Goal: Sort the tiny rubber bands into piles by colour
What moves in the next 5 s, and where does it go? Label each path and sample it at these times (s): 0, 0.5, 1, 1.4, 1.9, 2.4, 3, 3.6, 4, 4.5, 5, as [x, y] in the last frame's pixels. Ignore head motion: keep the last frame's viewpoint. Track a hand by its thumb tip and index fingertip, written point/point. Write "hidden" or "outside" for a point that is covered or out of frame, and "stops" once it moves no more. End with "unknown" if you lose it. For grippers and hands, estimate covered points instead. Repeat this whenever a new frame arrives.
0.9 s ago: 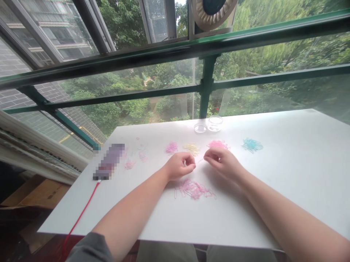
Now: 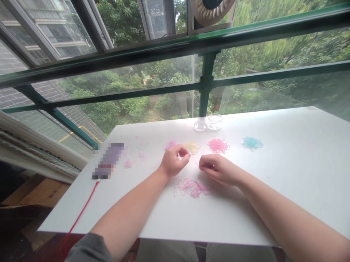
purplish-pink rubber band: [195, 162] [197, 158] [192, 151] hidden hidden hidden hidden hidden hidden hidden hidden
pink rubber band: hidden hidden hidden hidden hidden [199, 174] [200, 167] [196, 159] [197, 157] [201, 162] [202, 168]
left hand: [190, 158]/[189, 159] [192, 156]/[192, 156] [191, 150]/[191, 151] [190, 151]/[192, 152] [197, 162]/[197, 167] [193, 171]/[198, 173] [194, 170]/[198, 172] [191, 158]/[192, 160] [193, 157]/[192, 158] [197, 164]/[199, 163] [202, 172]/[201, 167]
right hand: [205, 169]/[205, 173] [205, 159]/[205, 162] [204, 159]/[206, 163] [206, 172]/[203, 172] [205, 182]/[203, 184] [206, 177]/[203, 179] [213, 178]/[212, 181] [214, 178]/[210, 181] [213, 178]/[210, 181] [206, 175]/[210, 177] [200, 169]/[205, 174]

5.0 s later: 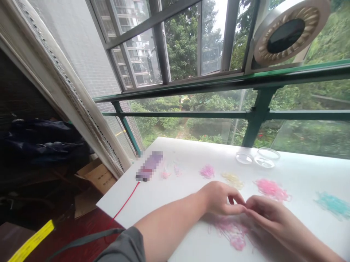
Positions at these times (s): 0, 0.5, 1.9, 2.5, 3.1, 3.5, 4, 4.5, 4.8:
left hand: [245, 213]/[244, 207] [241, 207]/[242, 206] [240, 206]/[240, 202] [239, 202]/[239, 203] [235, 205]/[237, 208] [236, 203]/[237, 205] stops
right hand: [245, 209]/[250, 219] [248, 206]/[249, 209] [247, 202]/[249, 205] [246, 212]/[247, 208] [256, 203]/[257, 206] [247, 212]/[249, 213] [248, 212]/[249, 213] [250, 210]/[252, 212] [251, 207]/[252, 209]

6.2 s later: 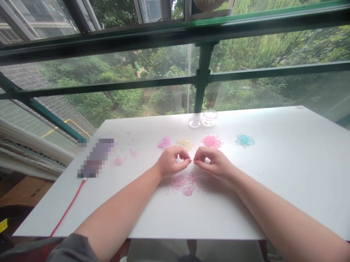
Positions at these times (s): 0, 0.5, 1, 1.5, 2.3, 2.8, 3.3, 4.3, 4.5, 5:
left hand: [189, 161]/[188, 161] [183, 151]/[182, 153] [186, 156]/[185, 160] [187, 160]/[188, 169] [191, 161]/[190, 163] [191, 162]/[189, 162] [191, 162]/[189, 163] [191, 161]/[190, 160] [191, 160]/[190, 159] [191, 162]/[191, 163]
right hand: [197, 163]/[197, 164] [198, 163]/[198, 165] [197, 163]/[196, 165] [196, 164]/[195, 166] [200, 152]/[201, 154] [200, 155]/[202, 157] [195, 163]/[196, 164] [198, 159]/[198, 161] [198, 159]/[198, 161] [201, 155]/[201, 156]

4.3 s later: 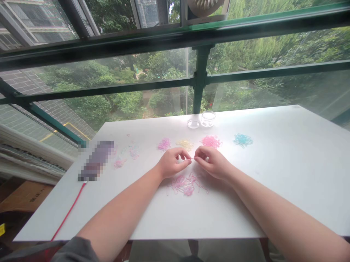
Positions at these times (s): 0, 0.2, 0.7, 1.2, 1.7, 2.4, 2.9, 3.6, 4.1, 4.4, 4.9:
left hand: [191, 162]/[190, 161] [190, 161]/[190, 160] [191, 163]/[191, 163] [191, 162]/[190, 163] [191, 162]/[190, 163] [188, 158]/[188, 159] [185, 156]/[186, 157] [189, 159]/[189, 161] [189, 160]/[189, 162] [187, 154]/[186, 155] [189, 159]/[189, 159]
right hand: [198, 160]/[197, 161] [198, 160]/[198, 161] [201, 155]/[200, 157] [202, 156]/[201, 158] [199, 162]/[199, 164] [202, 161]/[201, 164] [205, 157]/[204, 159] [204, 153]/[204, 154] [203, 151]/[203, 153] [201, 151]/[202, 154] [196, 158]/[194, 155]

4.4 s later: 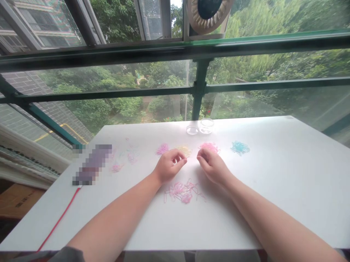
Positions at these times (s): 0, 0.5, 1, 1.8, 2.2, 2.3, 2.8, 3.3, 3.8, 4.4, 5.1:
pink rubber band: [192, 159] [190, 161] [191, 163] [191, 163] [198, 154] [206, 152] [212, 150] [212, 148] hidden hidden hidden
pink rubber band: hidden hidden hidden hidden hidden hidden hidden hidden hidden [195, 178] [192, 169]
left hand: [185, 160]/[184, 161] [188, 165]/[187, 166] [189, 166]/[188, 166] [189, 165]/[188, 167] [186, 164]/[186, 165] [186, 165]/[186, 166] [188, 169]/[188, 171] [187, 169]/[191, 170] [189, 174]/[193, 174] [184, 174]/[193, 178] [190, 171]/[190, 172]
right hand: [200, 158]/[201, 160] [195, 164]/[193, 161] [196, 164]/[196, 164] [197, 164]/[196, 166] [204, 156]/[203, 158] [209, 153]/[209, 154] [216, 150]/[215, 151] [215, 148]/[213, 151] [204, 183]/[200, 183] [202, 177]/[200, 180] [197, 169]/[195, 172]

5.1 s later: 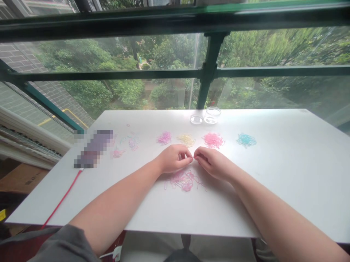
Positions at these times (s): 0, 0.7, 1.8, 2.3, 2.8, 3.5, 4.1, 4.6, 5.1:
pink rubber band: [194, 159] [193, 157] [193, 156] [191, 158] [192, 158] [192, 158] [193, 156] [190, 152] [192, 156]
left hand: [191, 160]/[191, 161] [191, 157]/[190, 161] [191, 158]/[190, 159] [190, 157]/[190, 160] [189, 158]/[189, 160] [191, 158]/[190, 159] [190, 156]/[190, 157] [185, 153]/[185, 155] [190, 157]/[190, 159]
right hand: [199, 159]/[197, 162] [197, 160]/[195, 158] [198, 157]/[197, 159] [195, 159]/[195, 159] [198, 159]/[197, 160] [196, 158]/[197, 161] [197, 158]/[196, 160] [203, 150]/[204, 152] [195, 158]/[195, 159]

